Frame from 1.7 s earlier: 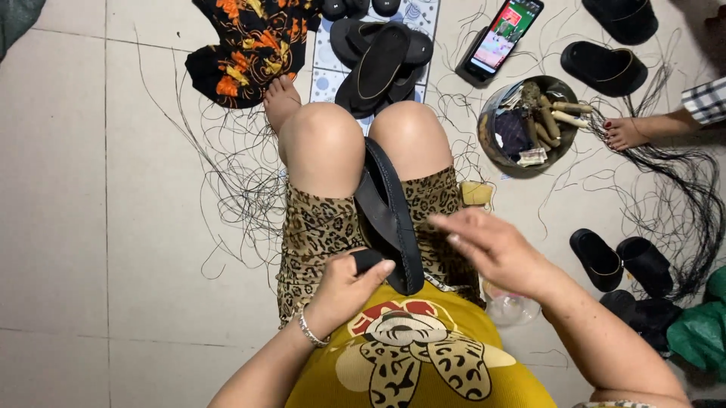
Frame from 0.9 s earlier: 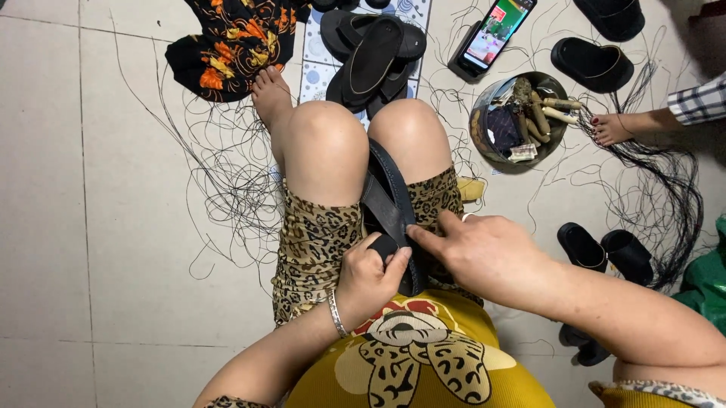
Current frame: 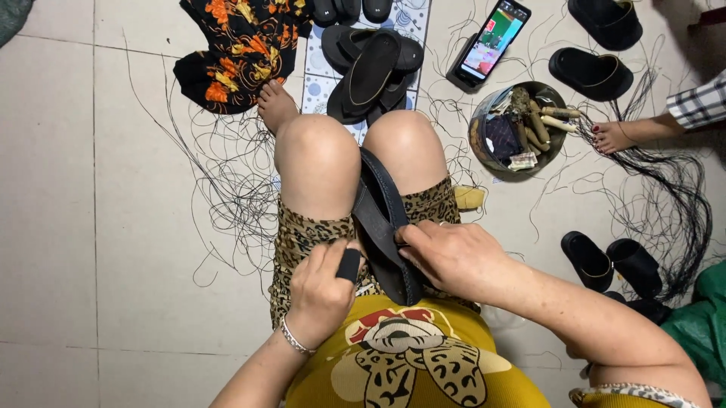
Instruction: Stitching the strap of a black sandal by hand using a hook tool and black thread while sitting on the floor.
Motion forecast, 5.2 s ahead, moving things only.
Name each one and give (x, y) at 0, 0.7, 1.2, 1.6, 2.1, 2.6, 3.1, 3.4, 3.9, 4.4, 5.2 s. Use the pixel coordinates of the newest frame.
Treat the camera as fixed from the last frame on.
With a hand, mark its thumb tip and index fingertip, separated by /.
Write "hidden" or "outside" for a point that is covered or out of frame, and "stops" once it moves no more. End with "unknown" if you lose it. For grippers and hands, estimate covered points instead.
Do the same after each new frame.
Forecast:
wooden-handled hook tool: hidden hidden hidden (429, 255) (693, 232) (430, 277) (433, 258) (504, 220) (418, 252) hidden hidden
black stitching thread: hidden hidden (340, 238) (343, 242) hidden hidden hidden (254, 237) hidden hidden hidden
left hand: (357, 260)/(354, 248) (366, 259)/(359, 242) (342, 246)/(326, 225) (332, 253)/(333, 240) (237, 248)/(237, 236) (381, 288)/(365, 246) (375, 330)/(355, 345) (280, 259)/(258, 228) (400, 284)/(366, 212) (409, 273)/(373, 211) (409, 271)/(375, 212)
right hand: (407, 251)/(409, 234) (402, 250)/(407, 240) (454, 249)/(450, 251) (439, 257)/(427, 235) outside (428, 269)/(422, 256) (435, 220)/(444, 251) (493, 213)/(492, 184) (436, 254)/(410, 244) (443, 245)/(415, 242) (436, 249)/(411, 243)

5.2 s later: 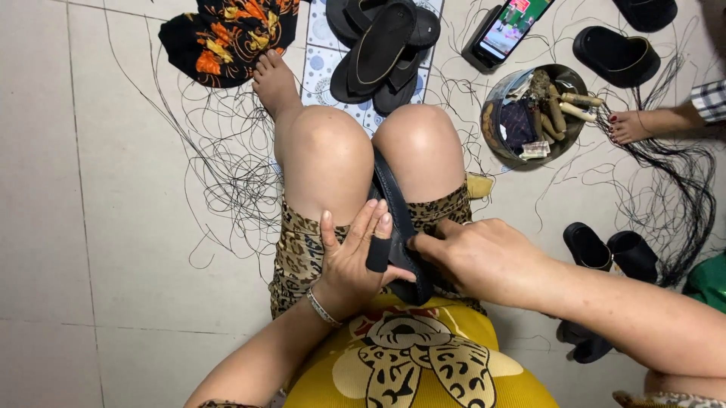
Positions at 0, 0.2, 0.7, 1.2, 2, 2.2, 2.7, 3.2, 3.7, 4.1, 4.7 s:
black flip-flop sandal: (397, 224) (395, 231) (426, 255) (401, 254) (412, 247) (399, 245) (406, 250) (404, 237) (415, 249) (441, 244) (441, 244)
wooden-handled hook tool: hidden hidden hidden (444, 265) (448, 270) (515, 270) (476, 277) (556, 255) (607, 242) hidden hidden
black stitching thread: hidden hidden (419, 268) (407, 268) (387, 266) (465, 266) (500, 260) hidden hidden hidden hidden
left hand: (418, 274)/(386, 214) (416, 276)/(384, 216) (264, 246)/(247, 248) (390, 296)/(385, 292) (392, 282)/(393, 267) (371, 275)/(377, 259) (374, 256)/(384, 230) (454, 233)/(424, 227) (391, 270)/(390, 234) (335, 299)/(337, 297) (183, 201)/(180, 223)
right hand: (448, 254)/(422, 245) (422, 253)/(412, 237) (484, 252)/(469, 227) (442, 276)/(435, 253) (465, 281)/(444, 250) (531, 294)/(511, 269) (462, 276)/(458, 285) (451, 262)/(451, 261) (643, 213)/(641, 213) (596, 227)/(599, 206) (454, 240)/(456, 268)

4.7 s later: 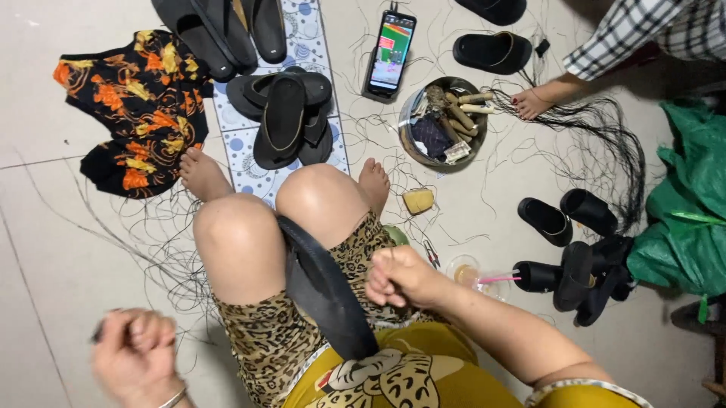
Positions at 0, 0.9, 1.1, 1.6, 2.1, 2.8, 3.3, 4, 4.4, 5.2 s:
black flip-flop sandal: (326, 289) (323, 276) (324, 276) (330, 280) (338, 279) (332, 279) stops
wooden-handled hook tool: hidden (375, 291) hidden hidden hidden (394, 285) hidden hidden (475, 207) (427, 208)
left hand: (120, 312)/(119, 334) (356, 319)/(342, 338) (358, 317)/(348, 333) (313, 310)/(311, 310) (339, 314)/(332, 297) (324, 326)/(320, 314) (177, 320)/(186, 313) (112, 307)/(135, 320) (163, 304)/(137, 295) (262, 264)/(217, 247)
right hand: (375, 267)/(387, 292) (409, 302)/(369, 284) (414, 303)/(370, 280) (369, 297)/(369, 283) (391, 299)/(383, 279) (392, 285)/(384, 274) (601, 164)/(607, 153) (398, 260)/(407, 295) (465, 191)/(464, 167) (430, 214)/(427, 210)

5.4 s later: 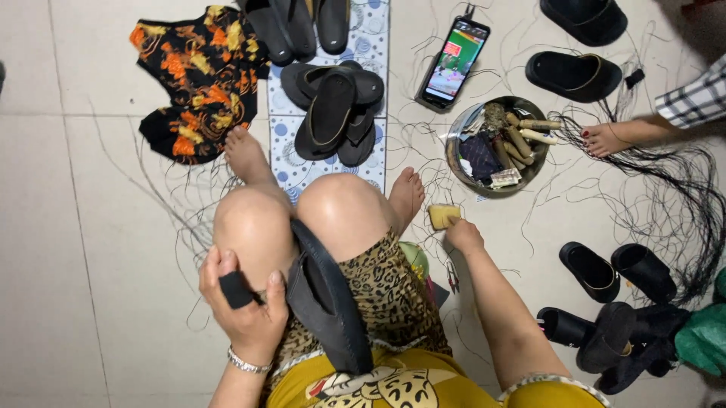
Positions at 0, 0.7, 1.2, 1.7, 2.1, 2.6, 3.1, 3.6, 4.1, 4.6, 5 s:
black flip-flop sandal: (328, 298) (340, 301) (343, 297) (337, 304) (344, 317) (341, 316) (342, 318) (339, 310) stops
wooden-handled hook tool: (451, 227) (382, 317) (376, 319) hidden hidden hidden hidden (439, 325) (417, 339) (413, 346) (420, 324)
black stitching thread: hidden hidden hidden hidden hidden hidden hidden (409, 323) (396, 331) hidden hidden
left hand: (275, 271)/(233, 250) (364, 356)/(317, 284) (368, 352)/(329, 286) (366, 352)/(333, 287) (309, 383)/(312, 382) (297, 395)/(301, 387) (338, 345)/(326, 320) (304, 330)/(285, 301) (296, 326)/(291, 306) (260, 318)/(265, 307) (242, 315)/(242, 304)
right hand: (453, 228)/(454, 215) (404, 323)/(379, 307) (411, 334)/(373, 313) (365, 334)/(368, 317) (368, 335)/(379, 330) (364, 335)/(376, 329) (369, 340)/(375, 331) (413, 341)/(413, 332) (390, 353)/(393, 343) (386, 355)/(390, 357) (395, 340)/(393, 309)

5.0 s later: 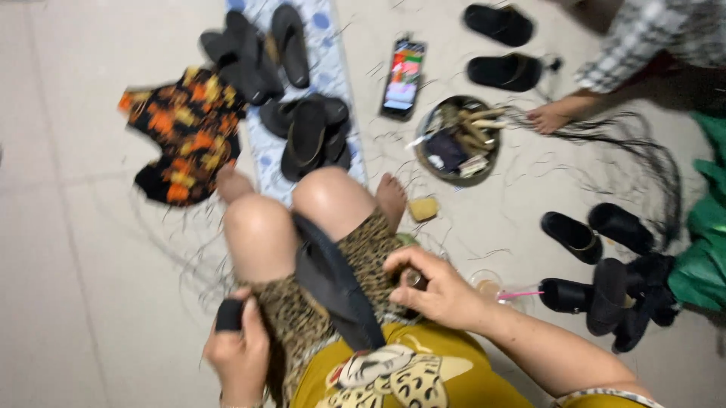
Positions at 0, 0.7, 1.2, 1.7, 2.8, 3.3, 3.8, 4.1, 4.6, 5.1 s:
wooden-handled hook tool: (413, 278) (403, 282) hidden hidden hidden (375, 284) (366, 281) (365, 286) (448, 268) (406, 272)
black stitching thread: hidden (409, 257) hidden hidden hidden hidden hidden hidden (405, 274) hidden
left hand: (249, 306)/(247, 294) (315, 304)/(313, 292) (304, 323)/(299, 310) (225, 312)/(255, 319) (236, 296)/(238, 310) (357, 312)/(351, 320) (317, 299)/(313, 301) (319, 316)/(323, 309) (292, 295)/(272, 279) (301, 298)/(292, 282)
right hand: (393, 296)/(386, 271) (397, 282)/(400, 290) (386, 247)/(384, 245) (495, 197)/(494, 181) (417, 253)/(394, 232) (413, 287)/(372, 274) (366, 290)/(366, 273) (363, 289)/(363, 273) (430, 278)/(432, 272) (395, 294)/(393, 281)

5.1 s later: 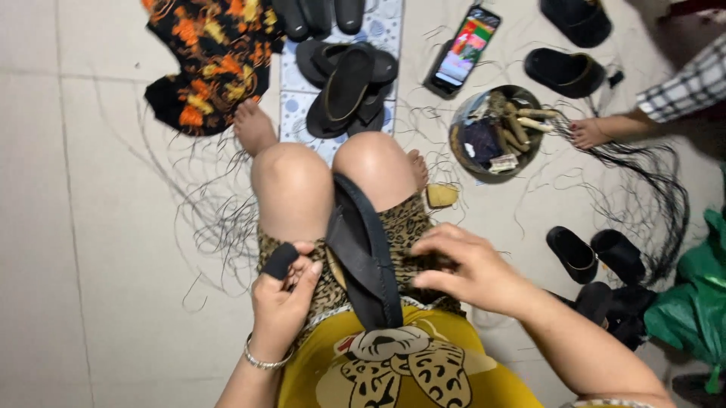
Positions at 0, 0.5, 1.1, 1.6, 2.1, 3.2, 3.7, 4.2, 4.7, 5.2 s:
wooden-handled hook tool: (433, 263) (403, 267) (601, 238) (418, 295) (477, 235) hidden hidden (462, 252) (523, 229) (565, 214)
left hand: (318, 268)/(312, 250) (319, 283)/(318, 267) (277, 269)/(259, 253) (265, 306)/(297, 325) (237, 271)/(243, 273) (377, 293)/(355, 240) (341, 308)/(343, 304) (340, 289)/(330, 269) (306, 293)/(297, 281) (266, 276)/(268, 269)
right hand: (419, 283)/(417, 269) (416, 270)/(398, 248) (624, 202)/(625, 193) (409, 287)/(401, 283) (455, 216)/(458, 198) (383, 271)/(389, 256) (391, 268)/(403, 264) (480, 274)/(443, 247) (419, 298)/(414, 300) (598, 175)/(580, 178)

